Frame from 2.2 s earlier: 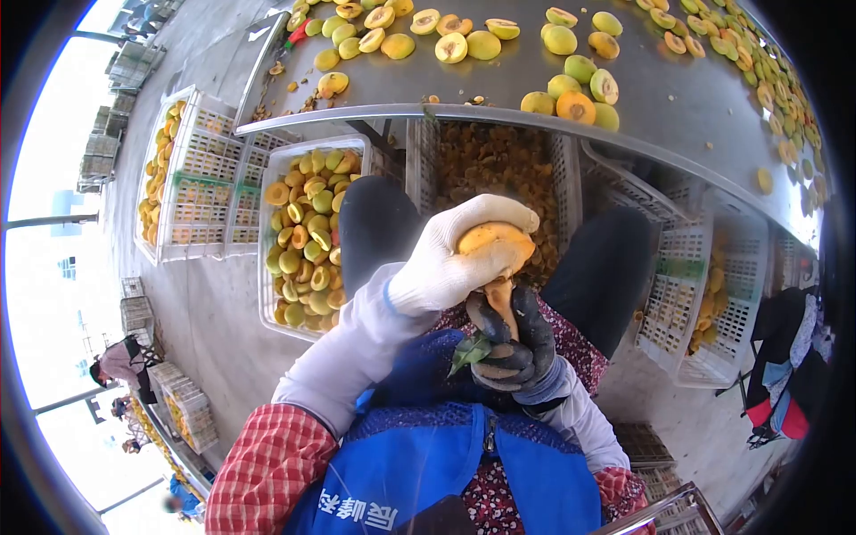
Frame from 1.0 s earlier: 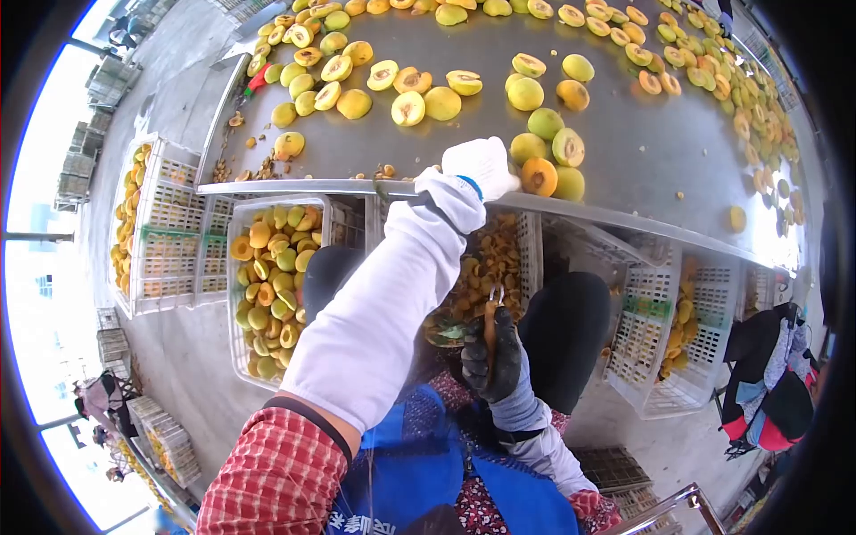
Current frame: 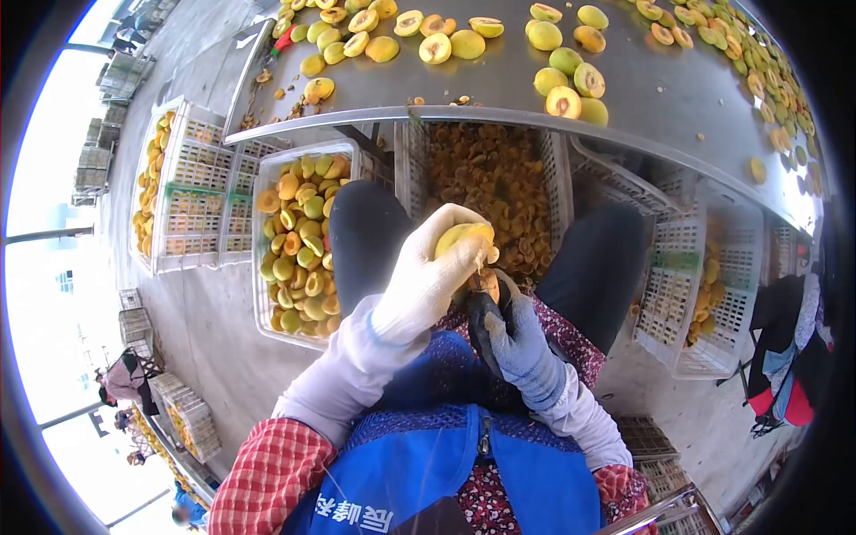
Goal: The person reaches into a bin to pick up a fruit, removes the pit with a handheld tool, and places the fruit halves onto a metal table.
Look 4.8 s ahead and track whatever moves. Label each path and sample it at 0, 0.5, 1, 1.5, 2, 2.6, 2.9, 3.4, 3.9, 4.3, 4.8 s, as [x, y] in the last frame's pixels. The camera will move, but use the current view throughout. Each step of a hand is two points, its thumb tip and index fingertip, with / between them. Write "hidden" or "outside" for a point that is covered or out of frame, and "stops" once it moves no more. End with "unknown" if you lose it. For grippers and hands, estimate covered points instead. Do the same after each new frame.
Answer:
wooden-handled pitting tool: [488, 284] [489, 285] [480, 301] [504, 290] [567, 251] [469, 293] [479, 300] [482, 309] [486, 291] [472, 276] [499, 251]
yellow peach half: [464, 246] [463, 266] [476, 270] [502, 258] [468, 262] [457, 263] [481, 265] [487, 266] [444, 272] [322, 235] hidden
green leaf: hidden hidden hidden hidden [534, 230] [500, 277] [482, 301] [449, 341] [458, 345] [436, 288] hidden
left hand: [481, 237]/[490, 235] [437, 229]/[470, 225] [477, 243]/[491, 256] [489, 252]/[501, 228] [455, 231]/[478, 232] [431, 252]/[456, 236] [474, 251]/[487, 244] [485, 241]/[499, 248] [423, 232]/[455, 250] [300, 223]/[325, 216] [312, 240]/[306, 241]
right hand: [477, 314]/[480, 271] [483, 313]/[492, 279] [470, 329]/[479, 288] [501, 315]/[495, 277] [529, 262]/[535, 240] [461, 324]/[467, 284] [469, 324]/[471, 284] [493, 292]/[459, 321] [503, 277]/[474, 307] [480, 259]/[460, 284] [505, 236]/[486, 259]

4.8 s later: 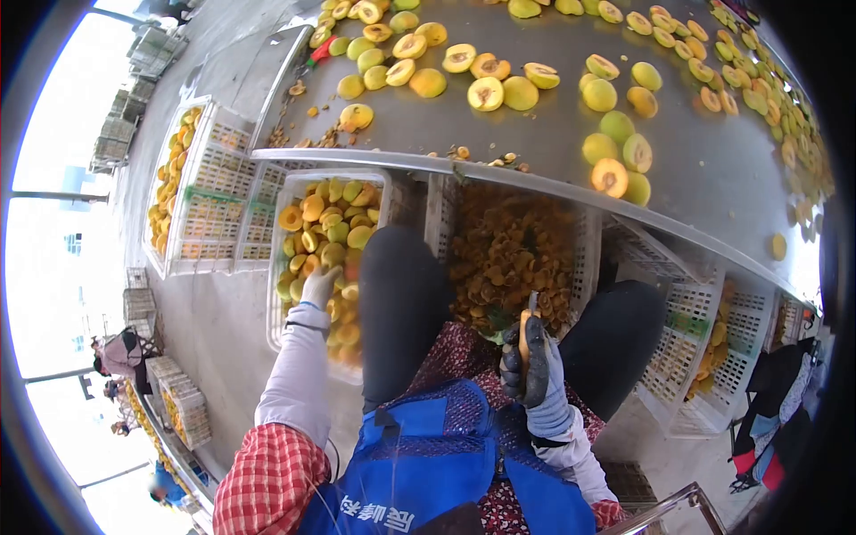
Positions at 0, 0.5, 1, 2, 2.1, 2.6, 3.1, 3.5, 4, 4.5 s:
wooden-handled pitting tool: [527, 330] [550, 313] [611, 313] [514, 369] [511, 369] [506, 384] [489, 395] [509, 351] [528, 314] [564, 304]
orange peach half: [609, 178] [619, 183] [575, 179] [505, 334] [505, 333] [513, 341] [497, 344] [337, 242] hidden hidden
yellow-green peach half: [601, 148] [601, 143] [536, 128] [536, 128] [536, 128] [536, 128] [536, 128] [536, 128] [536, 128] [537, 192]
green leaf: hidden hidden hidden hidden hidden hidden [468, 444] [479, 380] [499, 333] hidden
left hand: [334, 269]/[327, 267] [635, 191]/[636, 169] [601, 178]/[580, 159] [510, 326]/[514, 335] [510, 327]/[512, 334] [513, 339]/[522, 338] [485, 326]/[509, 356] [333, 241]/[321, 235] [532, 162]/[526, 132] [551, 218]/[547, 166]
right hand: [535, 318]/[513, 336] [559, 303]/[531, 318] [612, 306]/[586, 307] [501, 388]/[518, 364] [497, 391]/[516, 361] [507, 390]/[482, 394] [517, 378]/[479, 416] [526, 340]/[499, 366] [543, 305]/[515, 320] [563, 314]/[548, 303]

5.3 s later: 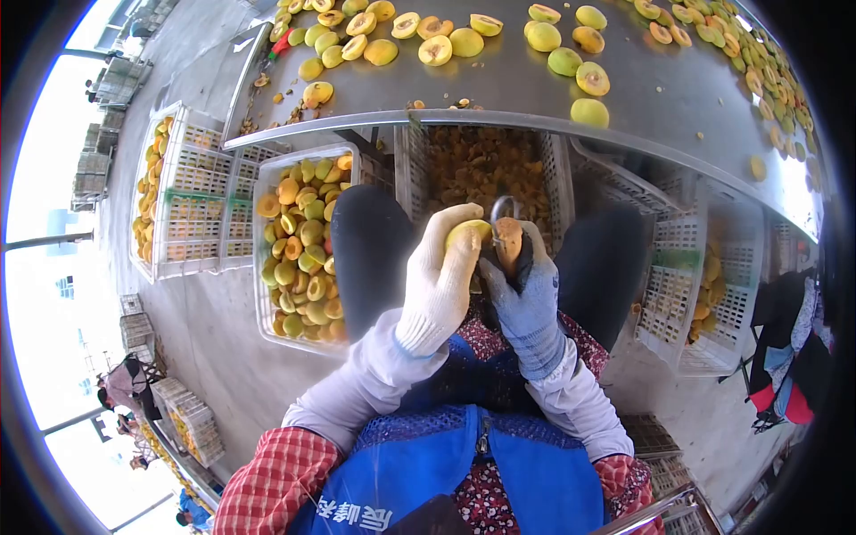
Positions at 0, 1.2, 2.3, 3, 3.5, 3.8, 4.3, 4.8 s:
wooden-handled pitting tool: [507, 238] [495, 251] [469, 284] [472, 279] [467, 295] [466, 291] [454, 290] [453, 267]
yellow-green peach half: [468, 238] [436, 251] [462, 250] [472, 251] [468, 252] [475, 260] [456, 254] [337, 237]
green leaf: hidden hidden hidden hidden [444, 340] [457, 346] [464, 347] [441, 292]
left hand: [471, 232]/[477, 216] [420, 222]/[444, 218] [439, 233]/[462, 230] [466, 226]/[479, 230] [469, 236]/[484, 237] [464, 236]/[485, 248] [449, 242]/[465, 249] [294, 223]/[327, 215]
right hand: [482, 257]/[503, 228] [466, 280]/[479, 245] [463, 310]/[465, 272] [470, 309]/[465, 270] [477, 291]/[448, 299] [484, 279]/[456, 303] [473, 276]/[440, 298] [474, 257]/[437, 275]

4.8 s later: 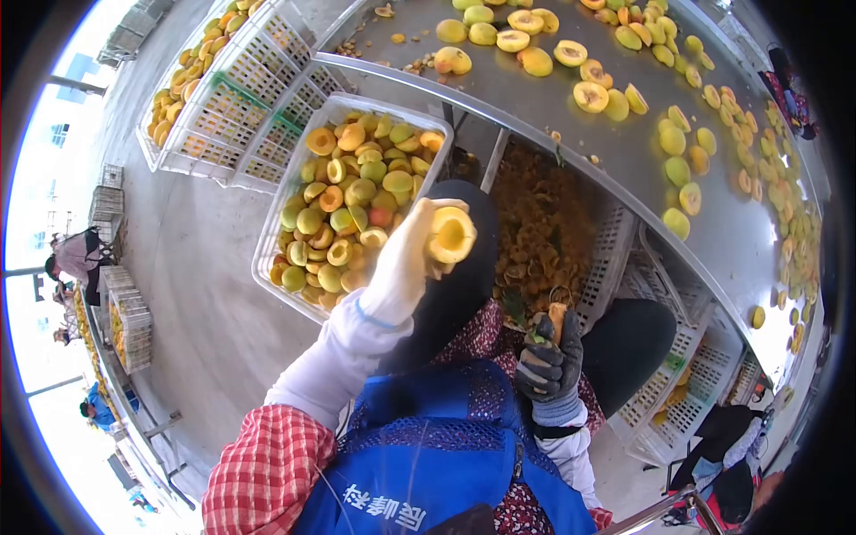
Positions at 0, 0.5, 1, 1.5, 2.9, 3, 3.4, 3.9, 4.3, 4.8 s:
wooden-handled pitting tool: [556, 318] [545, 303] [529, 292] [530, 286] [576, 238] [560, 241] [579, 301] [564, 337] [559, 340] [553, 343]
yellow-green peach half: [449, 234] [350, 132] [349, 132] [349, 132] hidden hidden hidden hidden hidden hidden
blemished yellow-orange peach half: [452, 62] [452, 62] [452, 62] [452, 62] [525, 174] [539, 207] [565, 265] [570, 301] [568, 310] [553, 313]
left hand: [423, 201]/[462, 211] [364, 145]/[340, 139] [408, 172]/[401, 150] [331, 141]/[317, 134] [534, 136]/[555, 146] [548, 168]/[576, 176] [606, 258]/[609, 248] [614, 302]/[610, 305] [606, 310]/[601, 313] [586, 310]/[582, 317]
right hand: [571, 314]/[548, 324] [562, 286]/[540, 306] [543, 270]/[525, 278] [539, 265]/[526, 265] [573, 247]/[560, 240] [566, 261]/[572, 235] [573, 328]/[589, 284] [549, 366]/[553, 329] [553, 368]/[548, 333] [544, 365]/[536, 338]

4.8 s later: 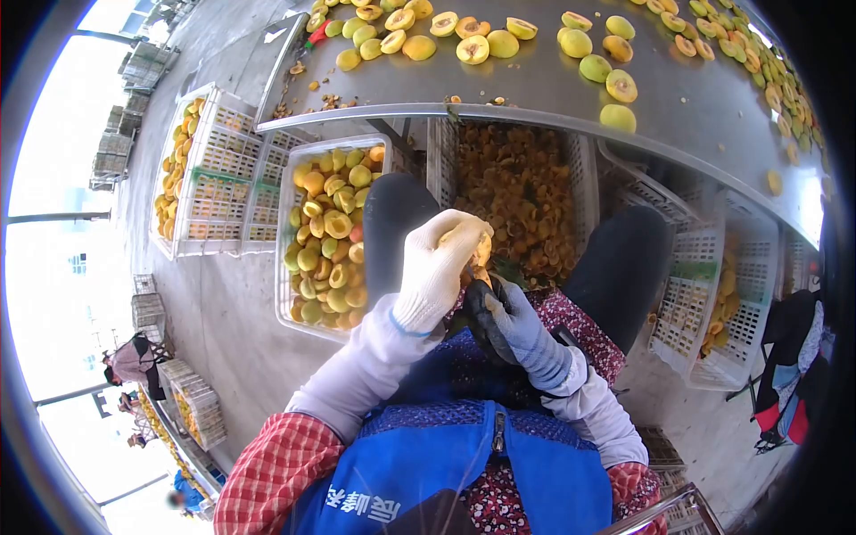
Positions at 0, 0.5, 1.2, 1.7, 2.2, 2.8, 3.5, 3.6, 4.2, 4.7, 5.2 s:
wooden-handled pitting tool: [480, 276] [486, 283] [499, 263] [486, 244] [489, 237] [487, 218] [522, 178] [526, 179] [552, 170] [546, 185] [583, 187]
blemished yellow-orange peach half: [475, 249] [482, 251] [421, 237] [296, 171] hidden hidden hidden hidden hidden hidden hidden
yellow peach half with pit: [472, 49] [472, 49] [472, 49] [472, 49] [472, 49] [472, 49] [493, 76] [509, 93] [533, 97] stops
yellow peach half: [502, 44] [502, 44] [502, 44] [502, 44] [502, 44] [502, 44] [528, 59] [545, 67] [566, 100] stops
orange peach half with pit: [472, 28] [472, 28] [472, 28] [472, 28] [472, 28] [472, 28] [493, 54] [507, 75] [524, 92] hidden hidden
yellow-green peach half with pit: [522, 29] [522, 29] [522, 29] [522, 29] [522, 29] [522, 29] [530, 36] [545, 39] [538, 46] hidden hidden
yellow-orange peach half: [419, 48] [419, 48] [419, 48] [419, 48] [419, 48] [419, 48] [424, 77] [428, 88] [432, 82] hidden hidden
yellow peach half with pit: [444, 24] [444, 24] [444, 24] [444, 24] [444, 24] [444, 24] [452, 6] [458, 16] stops
red-blushed peach half: hidden hidden hidden hidden hidden hidden hidden hidden outside [527, 52] [545, 123]
left hand: [477, 228]/[487, 238] [492, 235]/[504, 239] [383, 199]/[424, 212] [307, 170]/[294, 168] [332, 176]/[318, 165] [358, 61]/[354, 56] [481, 34]/[493, 18] [484, 34]/[498, 20] outside [530, 62]/[534, 46] [513, 91]/[552, 97]
right hand: [475, 299]/[463, 277] [482, 294]/[470, 304] [516, 248]/[491, 274] [492, 225]/[477, 250] [494, 210]/[483, 233] [493, 199]/[481, 224] [531, 162]/[511, 181] [534, 161]/[514, 180] [563, 156]/[539, 169] [559, 171]/[536, 201] [585, 199]/[574, 184]

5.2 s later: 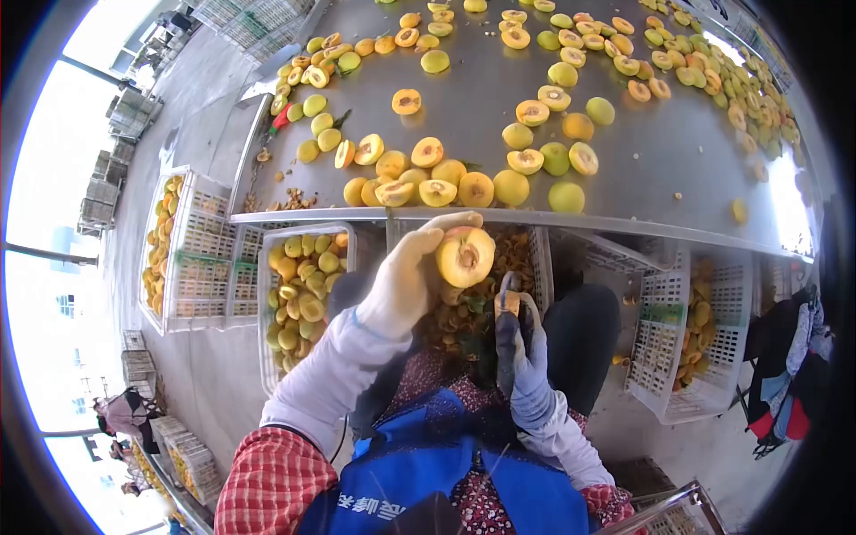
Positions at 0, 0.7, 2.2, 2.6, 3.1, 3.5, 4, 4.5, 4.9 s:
wooden-handled pitting tool: [507, 304] [446, 356] [483, 363] [419, 408] [429, 411] [457, 373] [425, 389] [427, 385] [440, 380]
red-blushed peach half: [464, 255] [414, 351] [403, 353] [427, 371] [423, 379] [422, 391] [405, 370] [407, 371] [430, 362]
left hand: [431, 232]/[473, 223] [386, 354]/[422, 312] [367, 323]/[413, 319] [407, 333]/[448, 350] [412, 342]/[452, 364] [407, 342]/[453, 359] [377, 349]/[410, 342] [386, 362]/[413, 348] [420, 347]/[435, 348]
right hand: [505, 319]/[500, 297] [448, 378]/[444, 351] [466, 377]/[471, 351] [418, 402]/[424, 389] [424, 401]/[432, 394] [433, 393]/[438, 358] [425, 400]/[435, 377] [421, 408]/[432, 374] [430, 405]/[438, 373]

